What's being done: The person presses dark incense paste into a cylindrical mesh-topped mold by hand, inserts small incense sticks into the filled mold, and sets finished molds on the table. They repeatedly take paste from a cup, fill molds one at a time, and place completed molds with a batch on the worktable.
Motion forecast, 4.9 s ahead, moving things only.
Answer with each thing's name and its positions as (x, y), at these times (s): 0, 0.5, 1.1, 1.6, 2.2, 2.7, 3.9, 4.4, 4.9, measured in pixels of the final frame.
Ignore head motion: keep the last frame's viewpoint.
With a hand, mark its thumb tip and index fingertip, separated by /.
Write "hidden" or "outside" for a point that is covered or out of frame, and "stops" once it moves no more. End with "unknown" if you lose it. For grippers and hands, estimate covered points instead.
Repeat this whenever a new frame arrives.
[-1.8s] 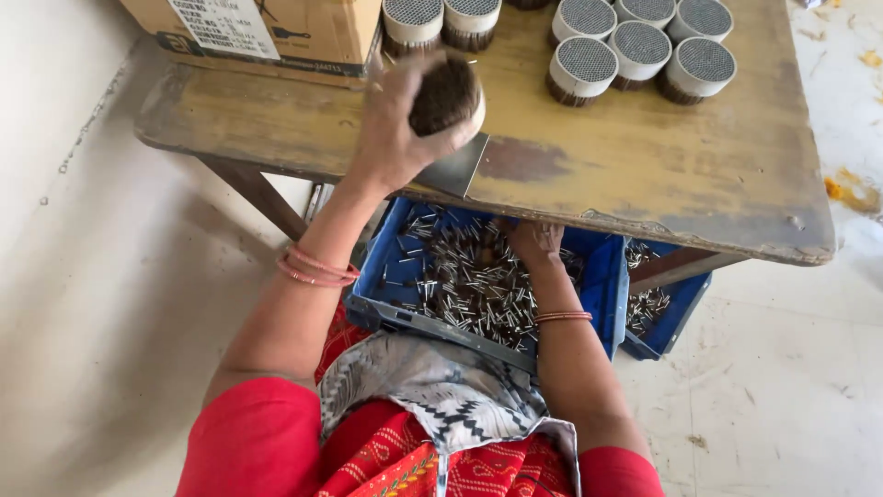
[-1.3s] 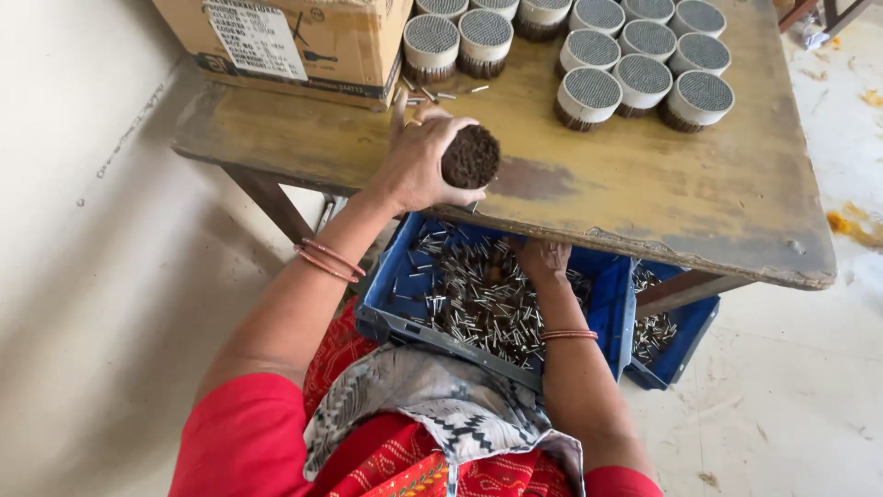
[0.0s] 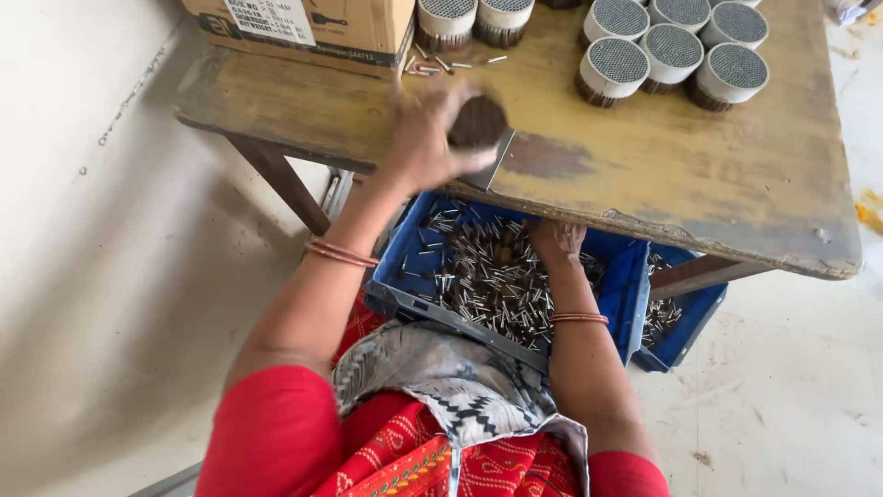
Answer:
white cylindrical mold filled with dark brown incense: (475, 126) (461, 117) (471, 124) (456, 118) (475, 131) (462, 125) (468, 127) (463, 116) (481, 127)
left hand: (482, 119)/(428, 26) (484, 147)/(447, 70) (499, 150)/(475, 83) (478, 149)/(434, 64) (495, 163)/(479, 90) (485, 160)/(435, 69) (488, 168)/(464, 89) (481, 149)/(447, 79) (501, 168)/(474, 86)

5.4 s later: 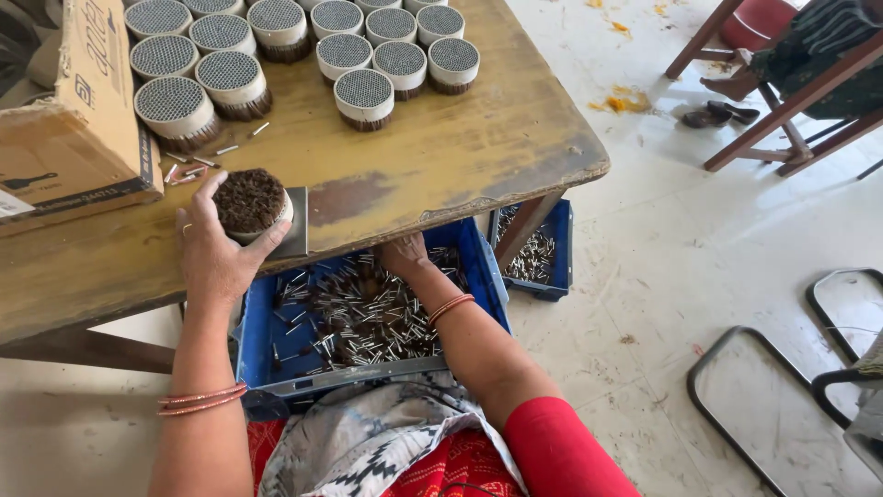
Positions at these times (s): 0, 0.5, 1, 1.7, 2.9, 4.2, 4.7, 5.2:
white cylindrical mold filled with dark brown incense: (252, 206) (251, 209) (247, 217) (189, 174) (256, 206) (253, 216) (237, 216) (244, 199)
left hand: (287, 226)/(220, 175) (286, 230)/(219, 176) (280, 236)/(200, 181) (207, 201)/(157, 146) (291, 234)/(232, 169) (289, 248)/(226, 180) (277, 239)/(194, 190) (273, 214)/(213, 168)
right hand: (373, 240)/(371, 223) (365, 241)/(362, 222) (363, 239)/(361, 219) (360, 250)/(363, 234) (354, 246)/(351, 219) (353, 242)/(356, 219) (358, 249)/(359, 226) (364, 246)/(367, 232)

